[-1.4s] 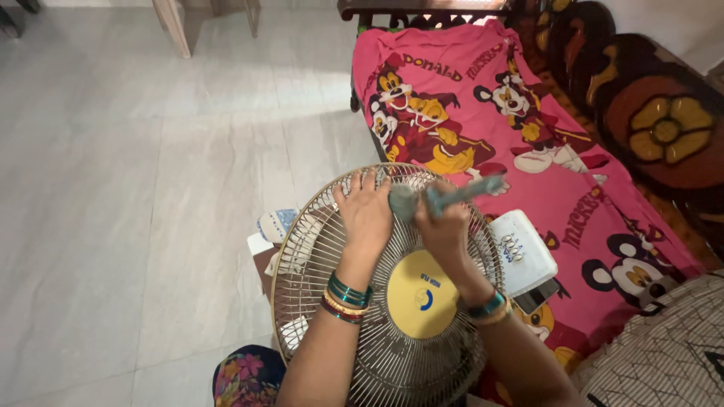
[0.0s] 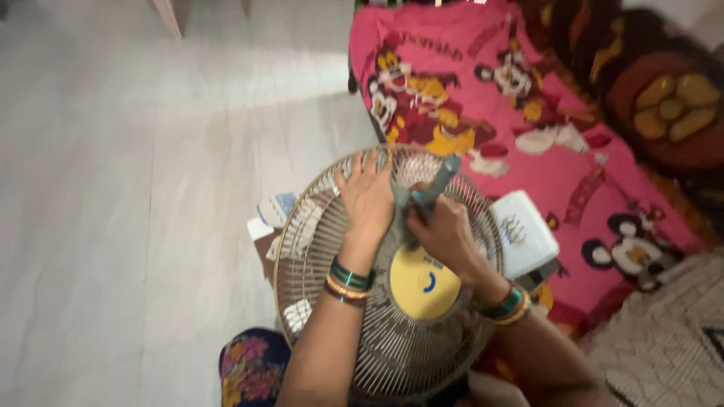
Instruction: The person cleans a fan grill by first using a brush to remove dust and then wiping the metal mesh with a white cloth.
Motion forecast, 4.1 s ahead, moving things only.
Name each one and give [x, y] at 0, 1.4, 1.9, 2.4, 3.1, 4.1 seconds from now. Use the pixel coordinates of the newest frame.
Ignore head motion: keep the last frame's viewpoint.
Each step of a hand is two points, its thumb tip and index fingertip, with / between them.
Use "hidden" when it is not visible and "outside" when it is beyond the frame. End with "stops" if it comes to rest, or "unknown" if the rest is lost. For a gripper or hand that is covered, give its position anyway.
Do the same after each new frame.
teal-handled brush: [425, 199] [441, 183] [456, 178] [475, 218] [406, 234] [377, 122]
fan with wire grill and yellow centre: [390, 271] [399, 273] [402, 268] [403, 269] [405, 268] [404, 262]
left hand: [381, 181]/[386, 157] [380, 186]/[387, 166] [381, 185]/[385, 163] [385, 185]/[390, 165] [405, 202]/[403, 206] [342, 117]/[352, 111]
right hand: [412, 213]/[415, 197] [436, 203]/[441, 185] [439, 165]/[456, 155] [447, 217]/[457, 201] [412, 260]/[426, 234] [406, 291]/[415, 247]

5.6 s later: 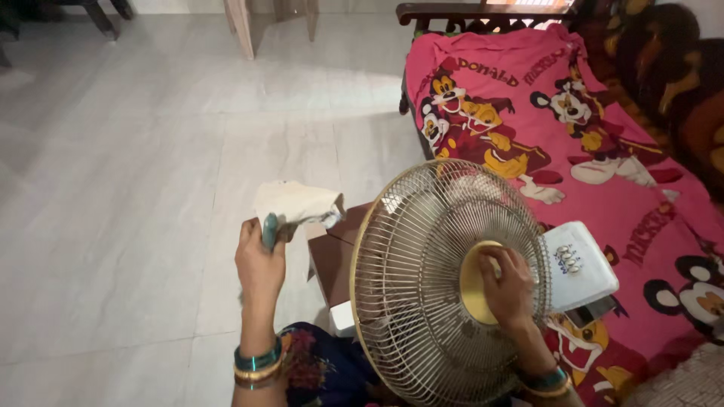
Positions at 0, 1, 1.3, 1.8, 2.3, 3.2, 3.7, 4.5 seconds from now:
teal-handled brush: [270, 231] [348, 266] [337, 263] [302, 248] [317, 298] hidden hidden [323, 287]
white cloth with blue print: [299, 206] [506, 223] [460, 253] [516, 333] [442, 261] [621, 268] [547, 265] [454, 309]
fan with wire grill and yellow centre: [450, 280] [446, 291] [446, 289] [427, 287] [447, 288] [449, 281] [444, 278] [440, 280]
left hand: [282, 235]/[271, 220] [354, 270]/[349, 262] [344, 269]/[341, 267] [285, 236]/[295, 233] [336, 277]/[351, 277] [397, 266]/[356, 220] [394, 266]/[359, 223] [430, 280]/[429, 271]
right hand: [481, 259]/[484, 248] [511, 229]/[522, 204] [454, 315]/[452, 265] [520, 389]/[513, 344] [457, 311]/[441, 290] [608, 310]/[616, 283] [550, 308]/[552, 276] [469, 380]/[464, 344]

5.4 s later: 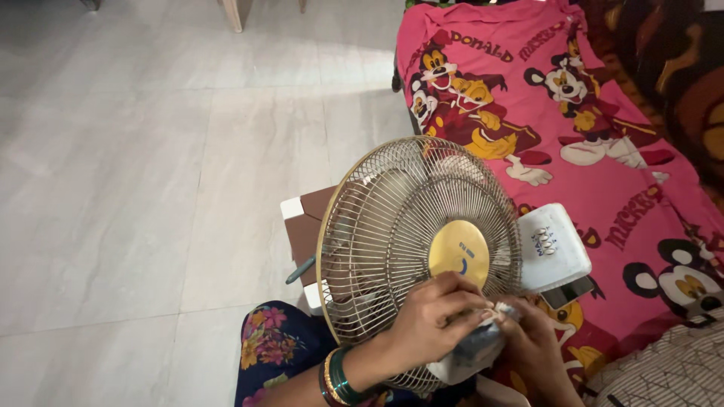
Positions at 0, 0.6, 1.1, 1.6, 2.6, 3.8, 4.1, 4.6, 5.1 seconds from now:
white cloth with blue print: [475, 345] [467, 328] [465, 283] [455, 284] [460, 283] [453, 255] [454, 242] [453, 244] [457, 254]
fan with wire grill and yellow centre: [419, 260] [419, 260] [426, 265] [428, 263] [430, 265] [432, 254] stops
left hand: [484, 318]/[488, 303] [439, 278]/[435, 273] [350, 213]/[346, 201] [348, 210]/[345, 198] [362, 201]/[363, 193] [361, 184]/[364, 177] [368, 182]/[370, 177] stops
right hand: [498, 313]/[487, 300] [463, 289]/[461, 272] [414, 199]/[412, 192] [396, 208]/[392, 200] [398, 204]/[396, 197] [373, 178]/[372, 173] [373, 173]/[373, 169] [379, 173]/[370, 169] [370, 173]/[371, 167]

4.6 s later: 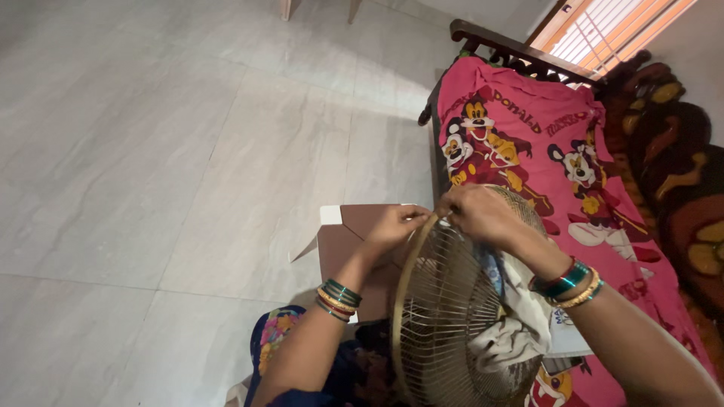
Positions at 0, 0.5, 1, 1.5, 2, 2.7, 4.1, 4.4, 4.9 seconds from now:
white cloth with blue print: [516, 308] [517, 318] [524, 322] [523, 320] [523, 320] [520, 326] [520, 315] [518, 314] [506, 299]
right hand: [452, 218]/[443, 211] [443, 215]/[445, 209] [449, 218]/[447, 213] [450, 234]/[449, 225] [450, 235]/[445, 225] [446, 219]/[443, 214] [457, 228]/[456, 209] [467, 228]/[466, 216] [444, 219]/[443, 209]

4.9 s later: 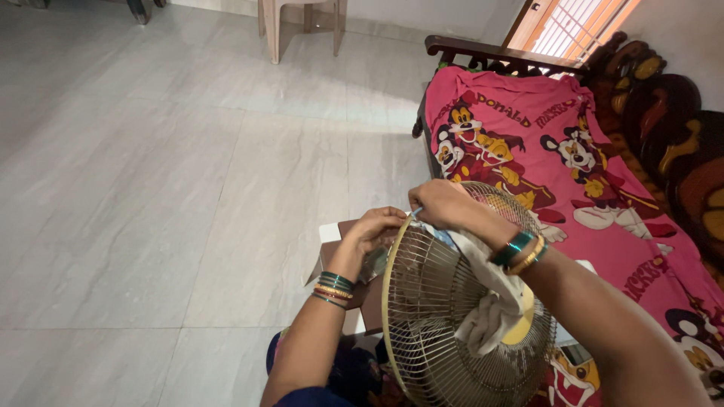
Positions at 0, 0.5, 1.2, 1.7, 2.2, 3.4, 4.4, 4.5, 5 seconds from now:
white cloth with blue print: [492, 285] [489, 282] [487, 281] [489, 280] [482, 250] [476, 275] [450, 278] [457, 285] [447, 295]
left hand: [403, 220]/[406, 218] [404, 216]/[406, 217] [401, 214]/[400, 206] [398, 211]/[389, 196] [398, 217]/[401, 213] [388, 217]/[388, 217] [363, 229]/[367, 229] [369, 223]/[371, 225] [368, 222]/[371, 224]
right hand: [419, 217]/[417, 208] [414, 221]/[412, 205] [415, 216]/[415, 207] [427, 230]/[427, 197] [472, 208]/[475, 200] [474, 251]/[475, 240] [446, 230]/[447, 217] [460, 249]/[461, 237] [463, 270]/[464, 254]

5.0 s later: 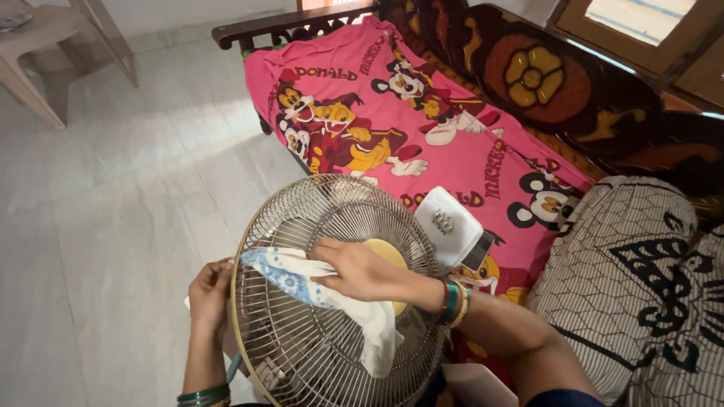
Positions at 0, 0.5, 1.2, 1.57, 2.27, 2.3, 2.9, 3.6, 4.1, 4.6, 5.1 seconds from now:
white cloth with blue print: [334, 296] [322, 294] [333, 311] [319, 302] [335, 309] [335, 310] [370, 307] [457, 249] [451, 277] [384, 343] [376, 321]
left hand: [229, 267]/[235, 265] [221, 274]/[232, 268] [223, 264]/[226, 261] [218, 291]/[223, 291] [235, 265]/[238, 258] [237, 264]/[241, 256] [227, 266]/[234, 256] [205, 282]/[198, 269] [260, 279]/[220, 264] [264, 294]/[230, 279] [254, 317]/[218, 288]
right hand: [320, 280]/[315, 262] [272, 260]/[267, 241] [321, 292]/[324, 277] [277, 263]/[272, 243] [330, 303]/[334, 284] [332, 302]/[337, 285] [377, 294]/[378, 282] [474, 238]/[482, 240] [465, 262]/[465, 249] outside [322, 354]/[299, 331]

